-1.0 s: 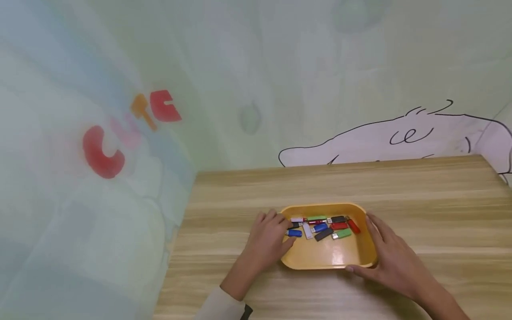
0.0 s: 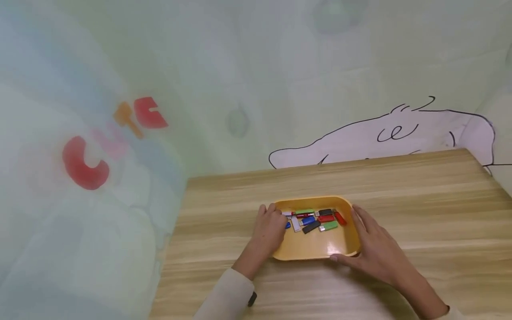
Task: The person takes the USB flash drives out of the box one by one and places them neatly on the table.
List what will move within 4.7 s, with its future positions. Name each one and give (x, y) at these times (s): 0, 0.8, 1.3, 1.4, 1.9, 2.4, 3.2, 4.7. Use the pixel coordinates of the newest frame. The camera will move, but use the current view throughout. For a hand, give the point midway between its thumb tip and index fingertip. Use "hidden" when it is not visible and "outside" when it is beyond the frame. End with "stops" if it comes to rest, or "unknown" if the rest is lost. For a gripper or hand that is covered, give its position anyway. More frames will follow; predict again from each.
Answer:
blue USB flash drive: (287, 226) (287, 222) (285, 220) (284, 219) (281, 227) (277, 239) (271, 257) (278, 273)
left hand: (273, 225) (273, 223) (275, 221) (275, 220) (273, 224) (269, 236) (264, 256) (269, 272)

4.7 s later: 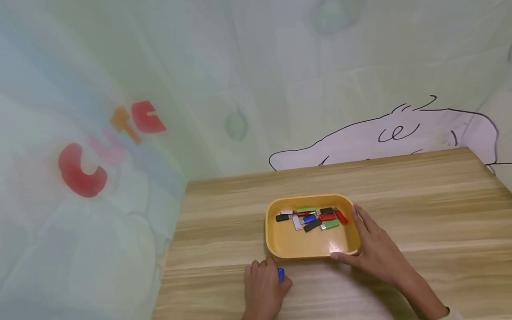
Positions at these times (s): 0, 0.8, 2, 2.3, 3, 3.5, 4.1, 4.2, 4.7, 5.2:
left hand: (272, 275) (272, 274) (264, 253) (266, 243) (274, 225) (281, 220) (288, 221) stops

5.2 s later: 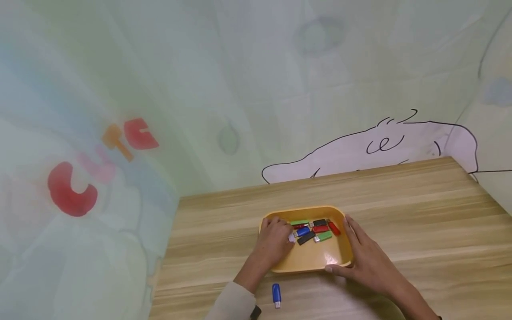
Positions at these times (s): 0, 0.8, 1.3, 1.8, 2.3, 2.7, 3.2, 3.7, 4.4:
white USB flash drive: (291, 237) (290, 239) (291, 241) (292, 241) (295, 243) (295, 244) (295, 246) (293, 252) (290, 266)
left hand: (283, 235) (283, 237) (284, 239) (284, 239) (286, 240) (287, 241) (287, 244) (287, 251) (282, 263)

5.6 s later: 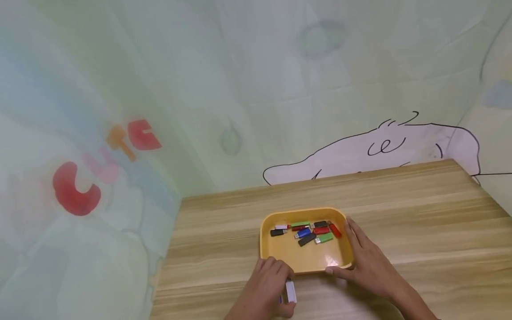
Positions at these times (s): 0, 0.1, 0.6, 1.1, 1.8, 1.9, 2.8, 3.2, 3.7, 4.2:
white USB flash drive: (291, 292) (290, 293) (290, 297) (292, 302) (292, 306) stops
left hand: (285, 289) (286, 291) (283, 294) (284, 299) (284, 303) stops

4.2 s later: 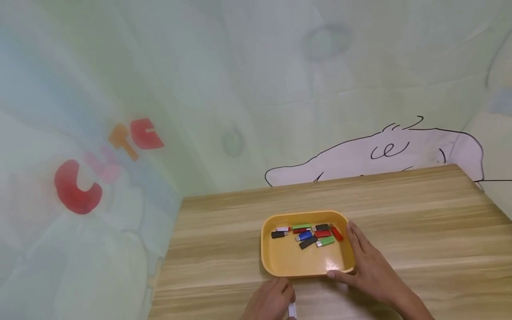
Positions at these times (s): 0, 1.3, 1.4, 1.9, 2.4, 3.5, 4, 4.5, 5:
black USB flash drive: (278, 235) (278, 235) (278, 235) (278, 235) (278, 235) (283, 235) (285, 238) (289, 248) (289, 248)
left hand: (283, 309) (277, 268) (277, 264) (272, 249) (271, 241) (270, 242) (272, 245) (277, 248) (279, 245)

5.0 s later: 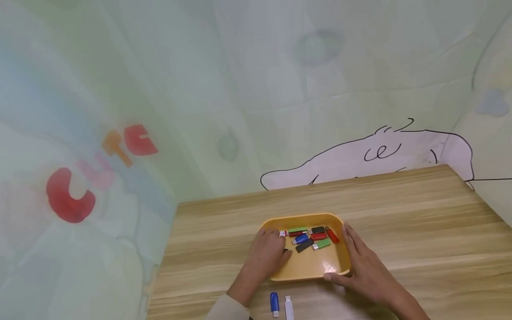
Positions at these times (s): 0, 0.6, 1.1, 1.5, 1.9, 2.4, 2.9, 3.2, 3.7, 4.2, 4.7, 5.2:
black USB flash drive: (286, 252) (287, 252) (288, 255) (288, 253) (288, 254) (289, 256) (289, 260) (290, 263) (293, 270) (294, 277) (298, 285) (300, 295)
left hand: (275, 249) (278, 253) (278, 249) (278, 249) (280, 251) (279, 255) (282, 257) (283, 261) (287, 268) (289, 276) (292, 284) (296, 295)

